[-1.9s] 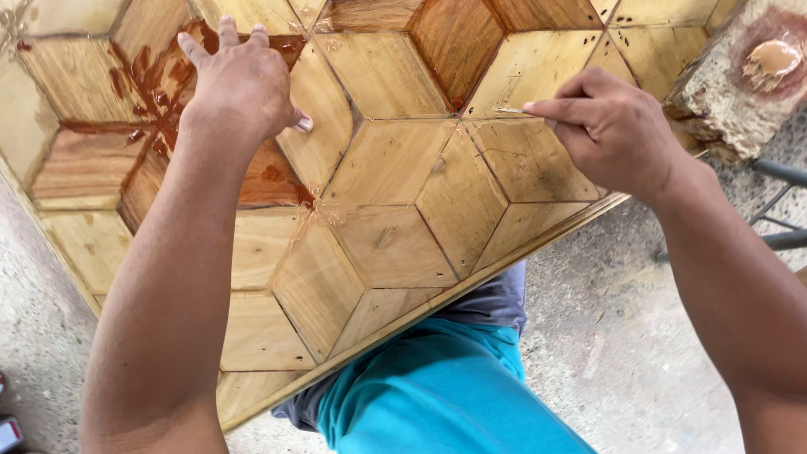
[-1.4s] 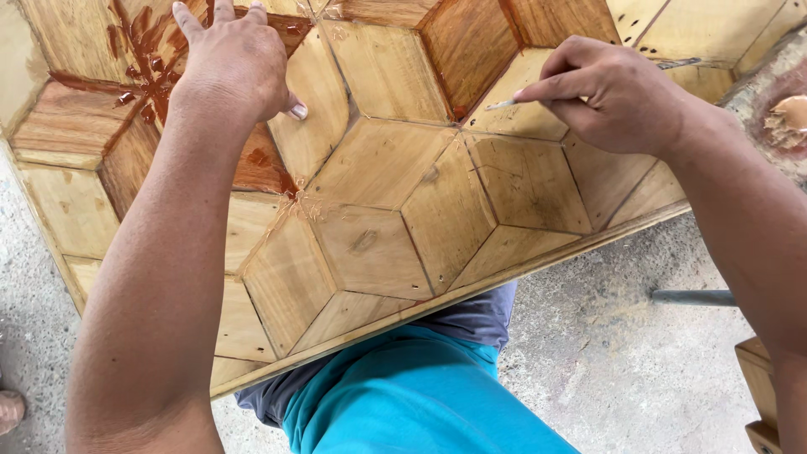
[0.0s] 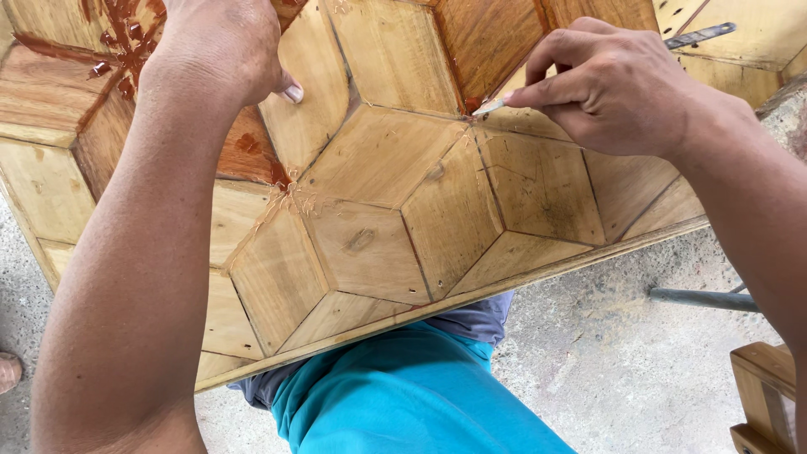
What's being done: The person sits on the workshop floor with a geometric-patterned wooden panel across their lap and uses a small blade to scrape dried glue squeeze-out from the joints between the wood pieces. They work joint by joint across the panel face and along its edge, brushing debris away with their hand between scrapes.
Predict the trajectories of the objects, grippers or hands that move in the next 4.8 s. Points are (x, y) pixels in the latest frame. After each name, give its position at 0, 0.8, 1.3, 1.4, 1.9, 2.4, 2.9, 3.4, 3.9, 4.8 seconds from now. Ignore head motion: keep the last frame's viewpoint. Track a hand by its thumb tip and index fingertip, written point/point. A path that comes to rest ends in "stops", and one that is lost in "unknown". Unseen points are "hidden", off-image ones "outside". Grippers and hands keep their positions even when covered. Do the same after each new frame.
thin metal blade: (497, 103) (523, 66) (522, 78) (507, 88) (485, 125) (494, 130) (546, 56) (548, 50) (503, 90) (553, 74)
left hand: (300, 98)/(246, 56) (293, 102)/(254, 63) (292, 102)/(256, 64) (290, 102)/(254, 67) (292, 104)/(253, 67) (291, 105)/(252, 71) (289, 107)/(247, 78) (289, 108)/(246, 79) (289, 108)/(246, 76) (291, 103)/(250, 67)
right hand: (544, 103)/(516, 110) (564, 64)/(539, 76) (551, 103)/(535, 109) (538, 114)/(518, 112) (519, 151)/(498, 148) (537, 136)/(517, 135) (568, 90)/(554, 86) (573, 81)/(553, 74) (543, 108)/(526, 105) (569, 99)/(549, 96)

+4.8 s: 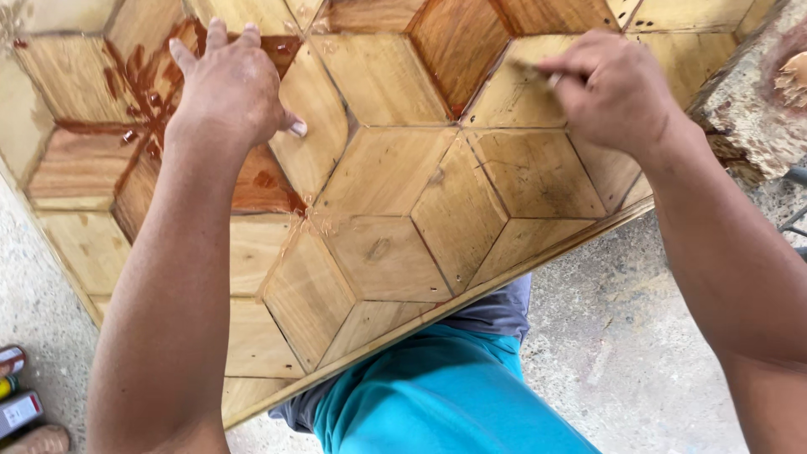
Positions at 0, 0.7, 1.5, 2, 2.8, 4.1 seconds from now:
thin metal blade: (532, 68) (509, 95) (513, 99) (503, 102) (508, 103) (502, 108)
right hand: (551, 88)/(533, 89) (529, 99)/(502, 97) (544, 100)/(525, 100) (537, 103)/(515, 108) stops

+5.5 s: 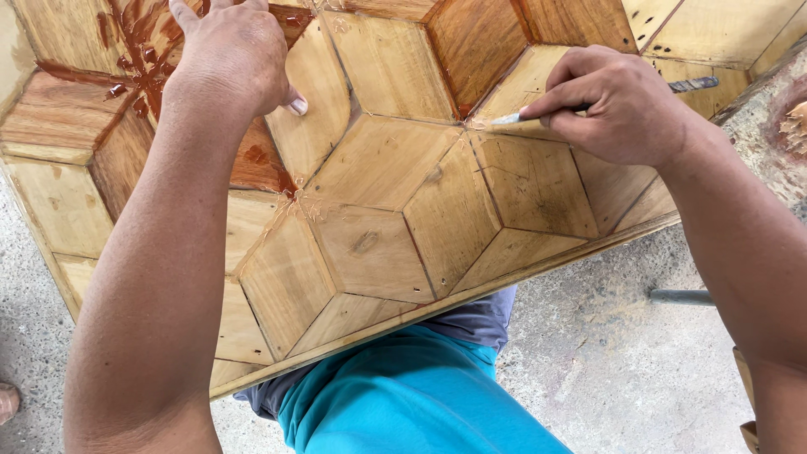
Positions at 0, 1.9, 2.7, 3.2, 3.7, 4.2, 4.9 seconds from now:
thin metal blade: (511, 119) hidden (798, 149) (561, 113) (534, 104) (546, 99) (617, 116)
left hand: (305, 112)/(267, 78) (470, 304)/(448, 246) (470, 304)/(446, 243) (470, 301)/(447, 242) (466, 304)/(447, 244) stops
right hand: (540, 116)/(518, 109) (771, 199)/(782, 174) outside/(803, 164) (587, 141)/(571, 131) (562, 131)/(542, 121) (572, 117)/(549, 112) (631, 135)/(623, 119)

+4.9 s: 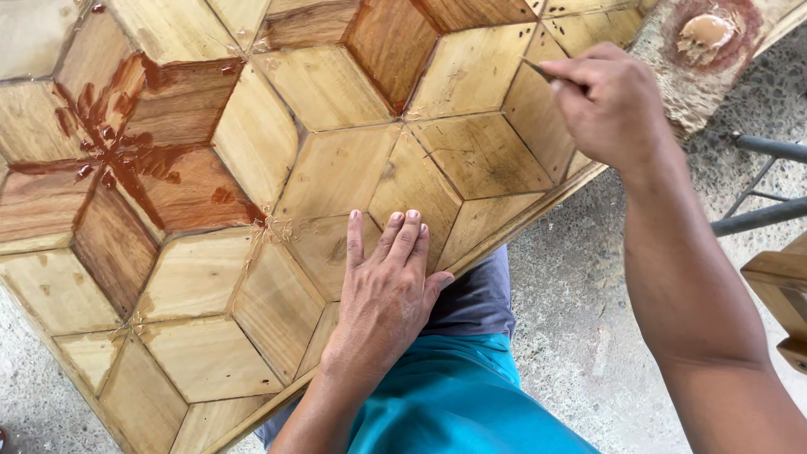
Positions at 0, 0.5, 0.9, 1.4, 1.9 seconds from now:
thin metal blade: (538, 69) (495, 72) (496, 75) (499, 59) (591, 62)
right hand: (556, 82)/(545, 71) (525, 87)/(502, 84) (530, 84)/(507, 85) (535, 65)/(514, 64) (615, 81)/(605, 65)

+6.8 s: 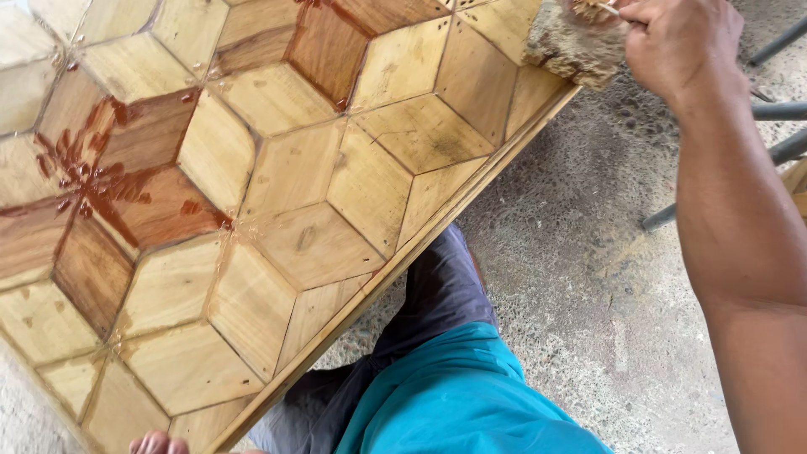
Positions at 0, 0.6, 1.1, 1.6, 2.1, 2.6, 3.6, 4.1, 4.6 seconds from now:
thin metal blade: (612, 10) (459, 127) (321, 233) (247, 339) (170, 408) (148, 439) outside outside (166, 431)
left hand: (220, 451)/(164, 423) outside/(203, 448) outside outside (341, 419)/(312, 413) (306, 428)/(288, 416) (272, 438)/(257, 428) (277, 421)/(268, 419) (271, 445)/(250, 439)

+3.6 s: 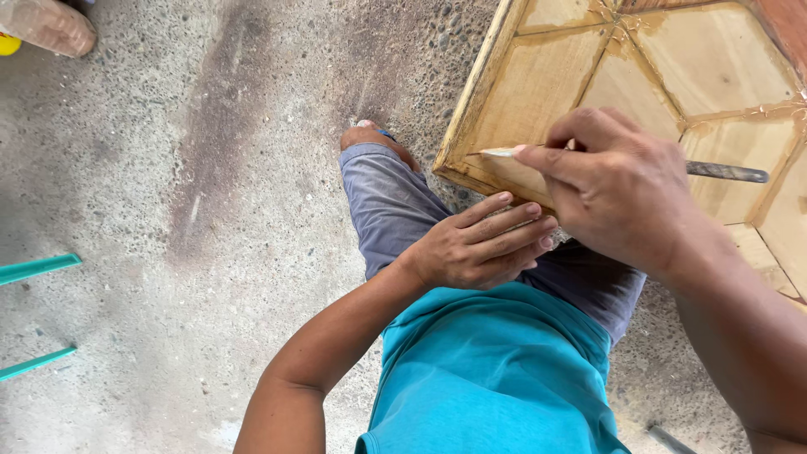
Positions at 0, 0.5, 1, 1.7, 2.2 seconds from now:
thin metal blade: (507, 153) (494, 160) (531, 148) (551, 157) (561, 160)
left hand: (526, 250)/(549, 237) (529, 240)/(543, 236) (529, 255)/(541, 238) (524, 87)/outside (521, 89)/outside
right hand: (549, 175)/(519, 161) (538, 176)/(509, 162) (579, 170)/(546, 158) (597, 172)/(565, 162) (576, 200)/(567, 174)

